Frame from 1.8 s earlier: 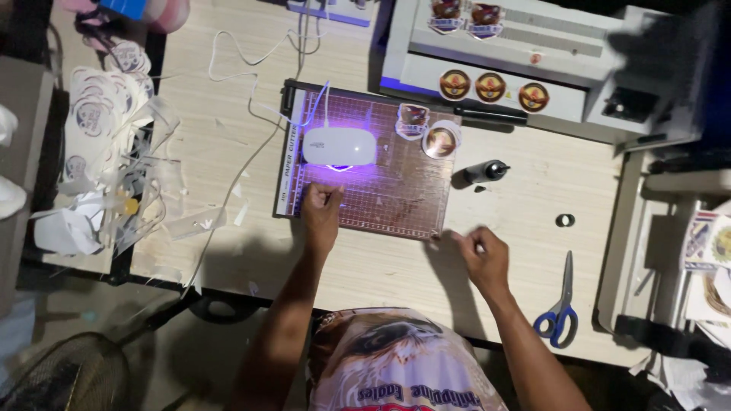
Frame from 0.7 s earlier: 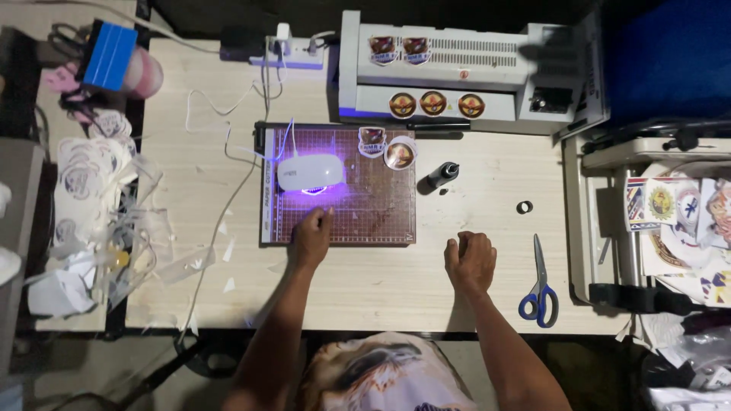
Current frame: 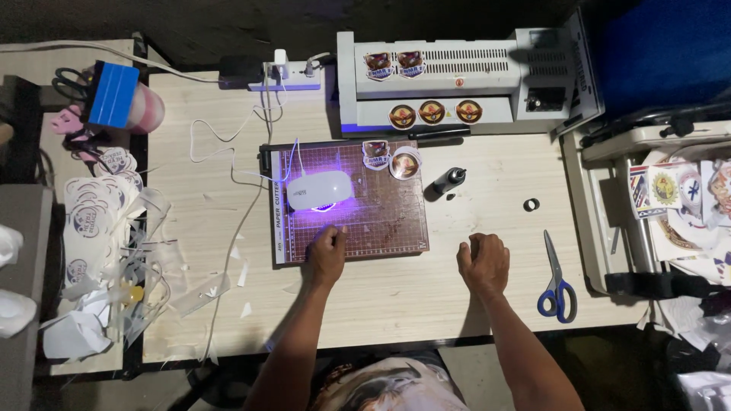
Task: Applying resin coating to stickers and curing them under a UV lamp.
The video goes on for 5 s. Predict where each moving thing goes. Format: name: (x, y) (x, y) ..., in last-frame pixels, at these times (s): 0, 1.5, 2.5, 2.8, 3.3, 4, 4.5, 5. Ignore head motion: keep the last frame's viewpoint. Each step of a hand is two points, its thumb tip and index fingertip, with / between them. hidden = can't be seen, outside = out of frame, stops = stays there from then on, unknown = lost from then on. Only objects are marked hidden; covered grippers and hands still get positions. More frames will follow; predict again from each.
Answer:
left hand: (344, 227)/(338, 241) (346, 226)/(338, 240) (346, 228)/(343, 238) (369, 243)/(368, 250) (395, 338)/(400, 359) (408, 280)/(400, 280) (367, 230)/(365, 236) (365, 226)/(361, 236)
right hand: (463, 246)/(473, 241) (464, 244)/(472, 236) (465, 242)/(473, 238) (463, 241)/(473, 236) (463, 242)/(471, 237) (462, 243)/(470, 237) (479, 220)/(484, 219) (481, 160)/(484, 167)

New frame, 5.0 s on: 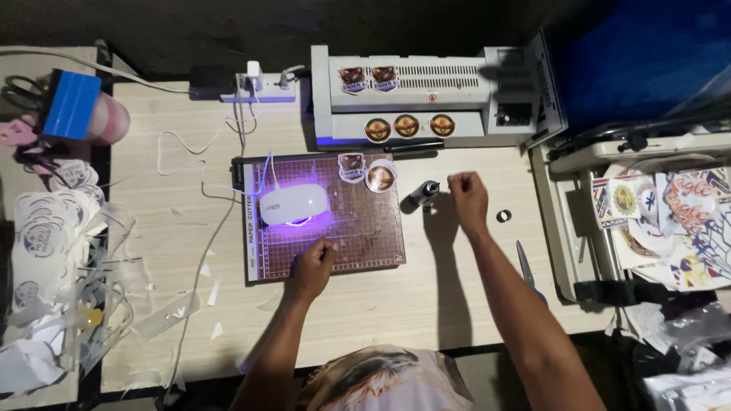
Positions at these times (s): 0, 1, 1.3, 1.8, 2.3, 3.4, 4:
round black and gold eagle sticker: (442, 124) (436, 124) (437, 127) (439, 180) (373, 267) (384, 276) (385, 277)
left hand: (337, 245)/(332, 254) (338, 246)/(334, 253) (338, 246)/(334, 254) (342, 248)/(342, 252) (355, 266)/(370, 261) (352, 272)/(373, 267) (354, 273)/(375, 269)
right hand: (451, 176)/(454, 183) (430, 139)/(440, 112) (433, 139)/(448, 110) (434, 201)/(460, 163) (372, 294)/(387, 243) (412, 260)/(391, 263) (414, 263)/(394, 264)

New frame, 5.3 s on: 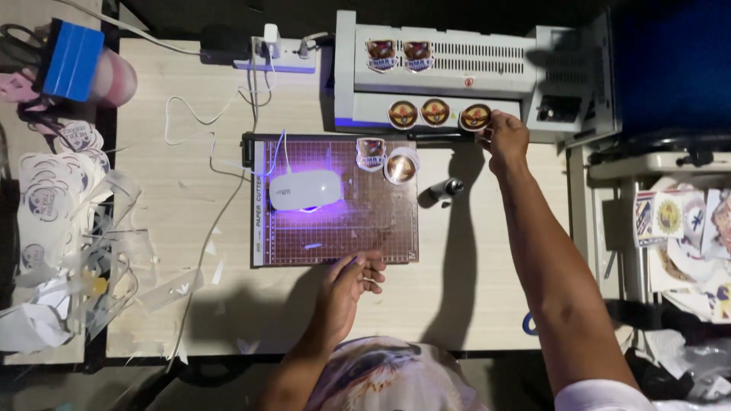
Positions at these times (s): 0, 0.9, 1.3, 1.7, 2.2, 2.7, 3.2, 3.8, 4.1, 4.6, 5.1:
round black and gold eagle sticker: (402, 113) (398, 116) (392, 118) (382, 239) (393, 283) (400, 295) (401, 295) (402, 298) (402, 297) (401, 295) (405, 291)
left hand: (360, 260)/(379, 256) (357, 254)/(372, 252) (355, 252)/(370, 249) (359, 253)/(370, 241) (368, 284)/(391, 281) (368, 292)/(392, 289) (371, 292)/(392, 291) (373, 289)/(397, 293) (372, 289)/(396, 293) (371, 287)/(395, 292) (372, 290)/(392, 285)
right hand: (495, 110)/(488, 116) (396, 138)/(404, 97) (389, 140)/(399, 97) (383, 264)/(382, 208) (415, 280)/(403, 271) (428, 289)/(412, 289) (431, 287)/(413, 284) (432, 292)/(407, 286) (434, 290)/(406, 283) (433, 288)/(403, 283) (438, 283)/(414, 273)

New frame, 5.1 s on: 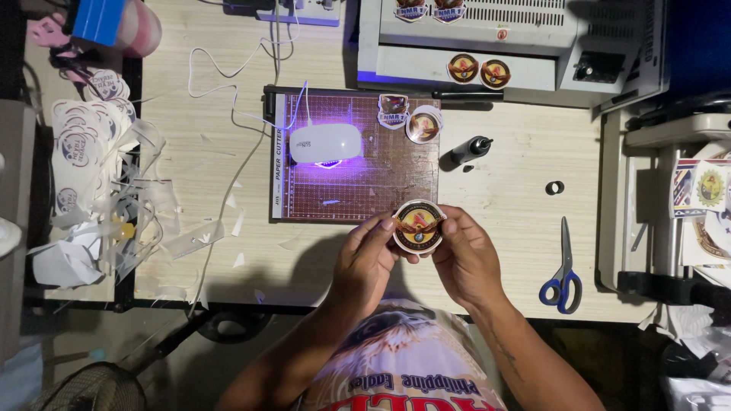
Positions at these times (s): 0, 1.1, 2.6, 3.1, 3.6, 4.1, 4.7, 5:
round black and gold eagle sticker: (418, 226) (415, 232) (408, 221) (412, 216) (411, 211) stops
left hand: (386, 222)/(406, 220) (386, 218)/(399, 218) (378, 209)/(397, 207) (378, 216)/(396, 204) (382, 219)/(394, 208) (380, 219)/(389, 213) (376, 213)/(383, 212) (382, 219)/(390, 214)
right hand: (452, 220)/(429, 212) (445, 221)/(427, 213) (412, 255)/(425, 196) (411, 249)/(430, 193) (403, 246)/(429, 184) (401, 241)/(430, 179) (396, 239)/(421, 196) (394, 235)/(404, 210)

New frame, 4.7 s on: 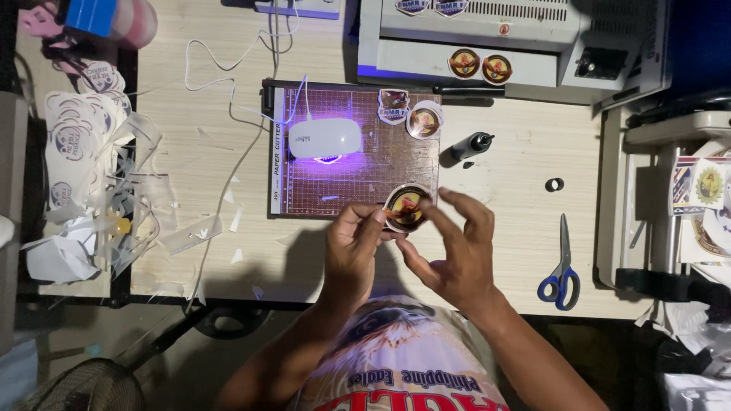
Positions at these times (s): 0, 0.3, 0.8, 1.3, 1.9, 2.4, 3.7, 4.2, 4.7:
round black and gold eagle sticker: (408, 208) (413, 209) (414, 208) (415, 209) (416, 210) (417, 210) (417, 211) (420, 213) (423, 220)
left hand: (380, 214)/(387, 213) (385, 220)/(394, 214) (388, 224)/(395, 217) (388, 224)/(395, 218) (389, 224)/(396, 219) (389, 224)/(397, 218) (390, 227)/(397, 220) (389, 225)/(399, 217) (401, 230)/(392, 204)
right hand: (400, 241)/(427, 198) (398, 237)/(409, 213) (400, 239)/(408, 216) (399, 240)/(409, 215) (400, 241)/(411, 215) (400, 241)/(411, 215) (400, 242)/(412, 217) (400, 244)/(413, 218) (442, 218)/(439, 208)

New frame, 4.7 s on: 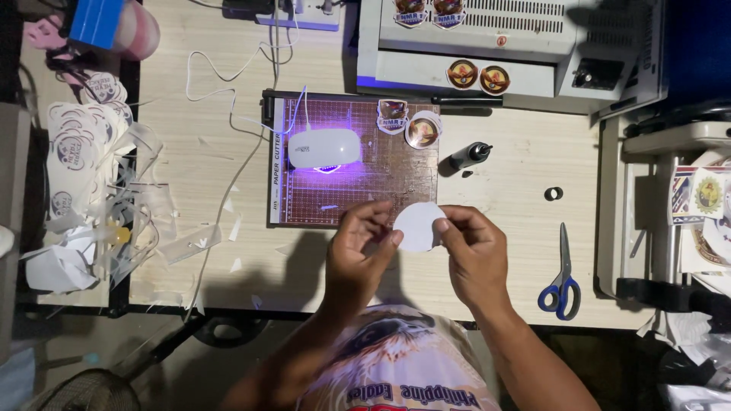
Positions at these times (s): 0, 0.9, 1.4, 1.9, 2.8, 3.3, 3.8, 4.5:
round black and gold eagle sticker: (419, 226) (411, 227) (416, 246) (419, 249) (426, 266) (421, 237) (418, 228) (417, 225)
left hand: (397, 235)/(389, 210) (405, 232)/(404, 216) (413, 251)/(411, 243) (409, 252)/(407, 245) (404, 265)/(415, 260) (401, 251)/(406, 232) (394, 235)/(399, 225) (393, 230)/(400, 223)
right hand: (438, 223)/(436, 214) (417, 235)/(417, 218) (421, 253)/(425, 240) (428, 256)/(436, 246) (431, 273)/(440, 267) (419, 259)/(433, 256) (453, 228)/(446, 213) (452, 223)/(439, 218)

